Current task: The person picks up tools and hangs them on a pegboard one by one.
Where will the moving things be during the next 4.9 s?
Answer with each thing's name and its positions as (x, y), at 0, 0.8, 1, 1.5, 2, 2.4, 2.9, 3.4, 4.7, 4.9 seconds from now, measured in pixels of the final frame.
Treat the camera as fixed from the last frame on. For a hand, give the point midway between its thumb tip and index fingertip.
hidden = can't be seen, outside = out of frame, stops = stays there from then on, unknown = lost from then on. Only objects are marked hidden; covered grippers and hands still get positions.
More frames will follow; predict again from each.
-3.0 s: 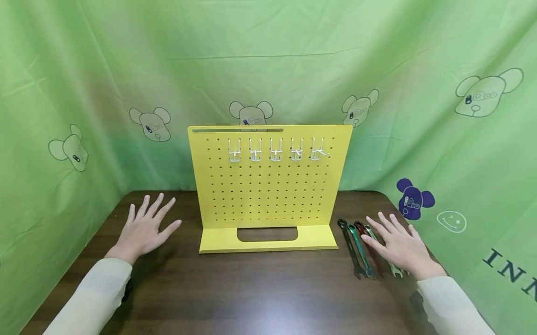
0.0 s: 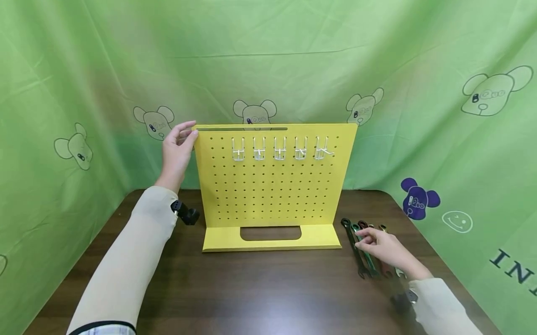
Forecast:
black combination wrench: (354, 248) (354, 248) (354, 248) (354, 247) (355, 247) (356, 249) (360, 247) (355, 242) (273, 207) (266, 201)
right hand: (369, 239) (367, 245) (367, 246) (369, 248) (370, 248) (370, 251) (371, 249) (364, 243) (284, 208) (277, 202)

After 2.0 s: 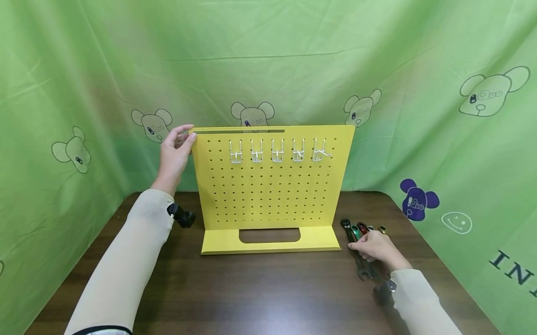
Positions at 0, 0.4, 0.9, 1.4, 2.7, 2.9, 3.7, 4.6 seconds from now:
black combination wrench: (355, 249) (356, 251) (359, 249) (354, 244) (271, 210) (265, 203) (249, 192) (239, 186)
right hand: (369, 250) (370, 253) (370, 251) (364, 245) (283, 210) (276, 205) (259, 192) (252, 188)

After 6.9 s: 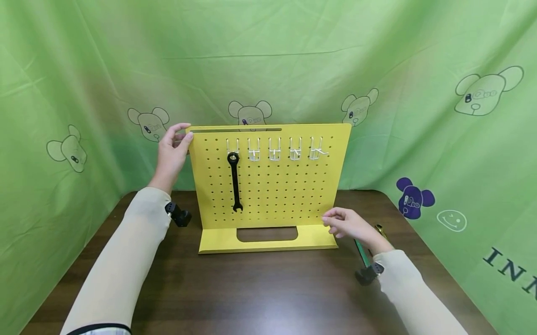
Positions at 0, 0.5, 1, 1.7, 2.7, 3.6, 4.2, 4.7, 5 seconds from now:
teal green combination wrench: (362, 250) (362, 250) (362, 250) (361, 249) (362, 249) (359, 243) (340, 230) (308, 216) (289, 206)
right hand: (337, 219) (364, 234) (372, 243) (370, 245) (370, 245) (366, 237) (348, 224) (317, 211) (298, 202)

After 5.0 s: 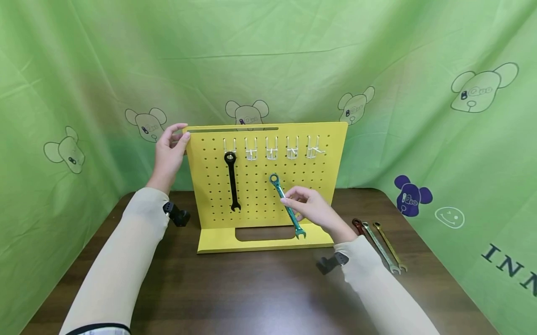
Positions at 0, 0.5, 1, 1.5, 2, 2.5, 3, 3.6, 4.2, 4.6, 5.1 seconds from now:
teal green combination wrench: (287, 206) (267, 189) (262, 185) (259, 183) (255, 179) stops
right hand: (296, 201) (276, 184) (272, 179) (270, 179) (267, 175) (268, 176) (273, 183) (294, 193) (323, 209) (345, 218) (368, 230)

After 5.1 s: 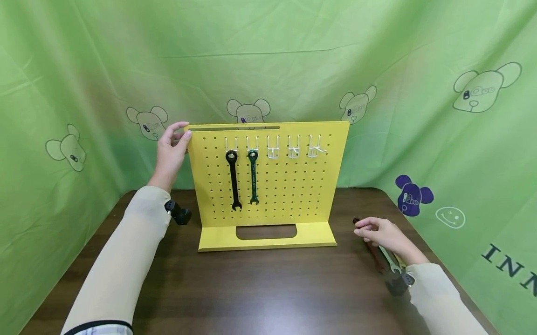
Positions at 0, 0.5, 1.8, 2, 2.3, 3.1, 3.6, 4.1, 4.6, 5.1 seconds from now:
dark red combination wrench: (370, 246) (370, 246) (370, 244) (370, 245) (372, 244) (373, 244) (368, 236) (354, 224) (324, 209) (292, 192)
right hand: (369, 229) (378, 236) (378, 239) (378, 239) (379, 238) (377, 236) (371, 225) (358, 214) (331, 201) (299, 184)

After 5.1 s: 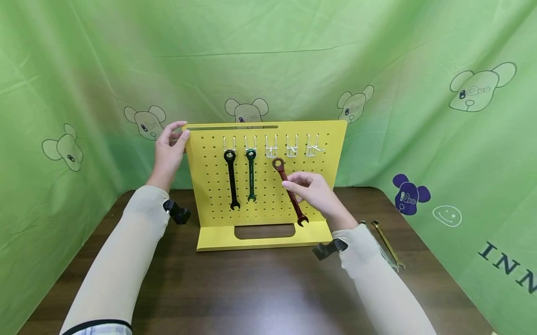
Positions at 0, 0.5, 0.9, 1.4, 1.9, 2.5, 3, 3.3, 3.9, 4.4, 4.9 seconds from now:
dark red combination wrench: (290, 192) (282, 182) (281, 182) (274, 178) (272, 178) stops
right hand: (298, 184) (289, 174) (288, 172) (286, 170) (285, 169) (289, 174) (296, 181) (305, 187) (337, 201) (368, 213) (385, 226)

